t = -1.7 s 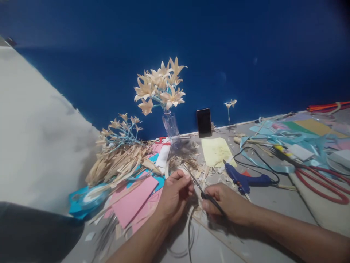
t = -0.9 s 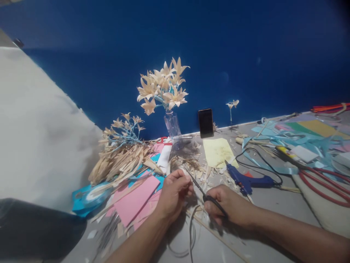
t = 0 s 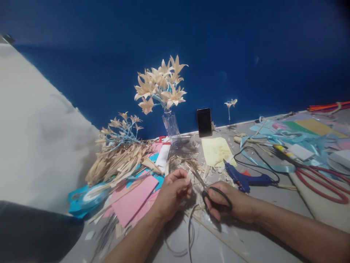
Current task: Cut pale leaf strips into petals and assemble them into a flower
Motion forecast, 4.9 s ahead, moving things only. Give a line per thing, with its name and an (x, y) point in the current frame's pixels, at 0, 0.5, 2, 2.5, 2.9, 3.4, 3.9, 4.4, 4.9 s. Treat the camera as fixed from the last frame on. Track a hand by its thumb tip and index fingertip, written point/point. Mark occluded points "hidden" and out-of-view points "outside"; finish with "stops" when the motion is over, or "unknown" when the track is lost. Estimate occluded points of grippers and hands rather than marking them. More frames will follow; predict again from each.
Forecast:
black-handled scissors: (205, 188) (210, 190) (210, 202) (211, 203) (212, 202) (210, 173) (214, 170) (218, 165) (219, 169)
small pale leaf petal: (189, 176) (188, 183) (189, 193) (188, 193) (188, 192) (191, 184) (204, 188) (207, 189) (210, 193)
left hand: (192, 180)/(188, 182) (189, 186)/(184, 187) (188, 197)/(186, 197) (188, 196)/(185, 196) (187, 196)/(183, 197) (194, 182)/(188, 183) (209, 190)/(199, 189) (208, 195)/(196, 192) (209, 198)/(197, 194)
right hand: (209, 191)/(214, 214) (221, 199)/(223, 215) (219, 226)/(229, 224) (216, 226)/(228, 224) (216, 225)/(226, 223) (208, 196)/(211, 192) (204, 192)/(205, 181) (214, 187)/(212, 185) (214, 192)/(213, 191)

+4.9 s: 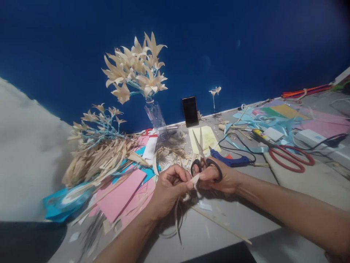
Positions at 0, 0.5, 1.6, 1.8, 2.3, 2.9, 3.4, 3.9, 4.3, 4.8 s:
black-handled scissors: (202, 156) (202, 156) (195, 163) (196, 161) (191, 172) (189, 178) (190, 178) (199, 161) (200, 158) (192, 167)
small pale leaf petal: (195, 179) (195, 180) (189, 178) (189, 176) (180, 168) (175, 165) (175, 166) (186, 174) (190, 179) (184, 171)
left hand: (194, 184)/(183, 182) (195, 185)/(183, 184) (193, 178)/(188, 181) (190, 175)/(185, 176) (179, 167)/(176, 169) (174, 163)/(171, 168) (173, 163)/(170, 168) (184, 170)/(180, 173) (187, 177)/(185, 180) (184, 170)/(180, 174)
right hand: (198, 178)/(198, 177) (197, 176)/(197, 173) (191, 188)/(194, 178) (190, 187)/(193, 175) (188, 188)/(192, 188) (187, 194)/(200, 198) (188, 195)/(203, 197) (187, 182)/(191, 171) (192, 183)/(195, 174) (190, 175)/(194, 188)

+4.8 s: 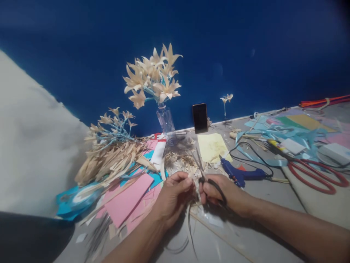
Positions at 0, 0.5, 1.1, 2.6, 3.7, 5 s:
black-handled scissors: (203, 176) (196, 188) (196, 190) (198, 187) (214, 169) (213, 170)
small pale leaf petal: (194, 180) (189, 177) (188, 177) (187, 175) (202, 191) (202, 190)
left hand: (194, 179)/(189, 182) (192, 178)/(186, 181) (191, 177)/(186, 182) (190, 176)/(185, 180) (204, 191)/(200, 196) (204, 190)/(199, 196)
right hand: (201, 185)/(204, 199) (189, 207)/(200, 212) (191, 208)/(203, 211) (191, 202)/(203, 208) (202, 193)/(205, 185) (200, 196)/(204, 184)

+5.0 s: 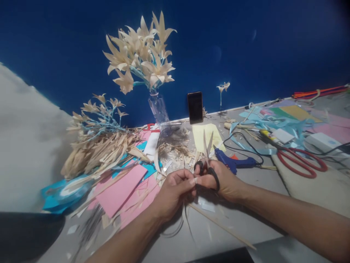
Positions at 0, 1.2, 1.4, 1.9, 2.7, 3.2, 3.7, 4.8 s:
black-handled scissors: (207, 160) (222, 136) (225, 133) (227, 129) (232, 124) (214, 142) (211, 142) (220, 135)
left hand: (197, 180)/(193, 185) (181, 126)/(183, 129) (175, 138)/(179, 140) (166, 161)/(167, 166) (191, 156)/(189, 160) (193, 161)/(187, 166) (193, 160)/(189, 166) (198, 174)/(199, 179)
right hand: (194, 186)/(197, 174) (213, 151)/(213, 155) (214, 150)/(215, 153) (217, 144)/(220, 148) (221, 140)/(223, 143) (204, 152)/(204, 147) (205, 155)/(206, 151) (208, 146)/(212, 145)

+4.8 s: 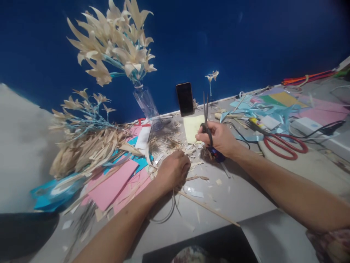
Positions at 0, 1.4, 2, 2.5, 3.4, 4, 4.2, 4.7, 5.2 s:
black-handled scissors: (206, 125) (204, 130) (199, 133) (200, 131) (193, 144) (193, 149) (198, 137) (186, 155) (187, 162)
wide pale leaf strip: (149, 158) (144, 151) (146, 151) (179, 152) (184, 172) (187, 177) (189, 167) (167, 146) (173, 149)
left hand: (188, 164)/(189, 169) (147, 162)/(151, 164) (151, 159)/(145, 169) (170, 163)/(165, 174) (188, 166)/(180, 177) (189, 165)/(175, 185) (185, 168)/(180, 180) (162, 150)/(161, 164) (167, 155)/(166, 166)
right hand: (194, 137)/(200, 135) (192, 146)/(199, 144) (188, 150)/(195, 147) (189, 140)/(191, 143) (190, 166)/(187, 158) (190, 172)/(190, 165) (192, 159)/(192, 155) (184, 176)/(186, 169) (187, 181)/(190, 175)

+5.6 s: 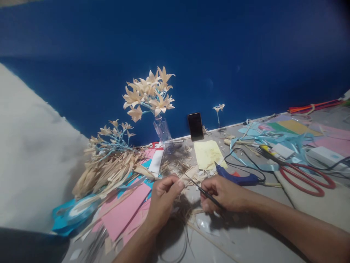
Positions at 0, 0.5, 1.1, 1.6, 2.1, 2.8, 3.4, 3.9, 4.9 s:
black-handled scissors: (200, 188) (201, 190) (198, 197) (208, 168) (206, 170) (199, 194) (199, 193) (200, 193) (208, 171)
wide pale leaf strip: (188, 176) (176, 193) (191, 214) stops
short pale leaf piece: hidden (180, 173) (169, 170) (195, 186) (197, 188) (183, 177) (182, 177) (180, 178) hidden
left hand: (183, 181)/(180, 194) (177, 177)/(180, 174) (175, 171)/(176, 173) (198, 188)/(195, 193) (196, 186)/(192, 190) (182, 177)/(180, 183) (183, 179)/(180, 184) (183, 180)/(179, 186) (185, 187)/(187, 190)
right hand: (201, 213)/(205, 205) (198, 209)/(209, 207) (200, 214)/(213, 213) (198, 194)/(199, 181) (197, 190)/(201, 185) (197, 215)/(206, 213) (197, 214)/(208, 213) (194, 210)/(209, 212) (200, 182)/(213, 186)

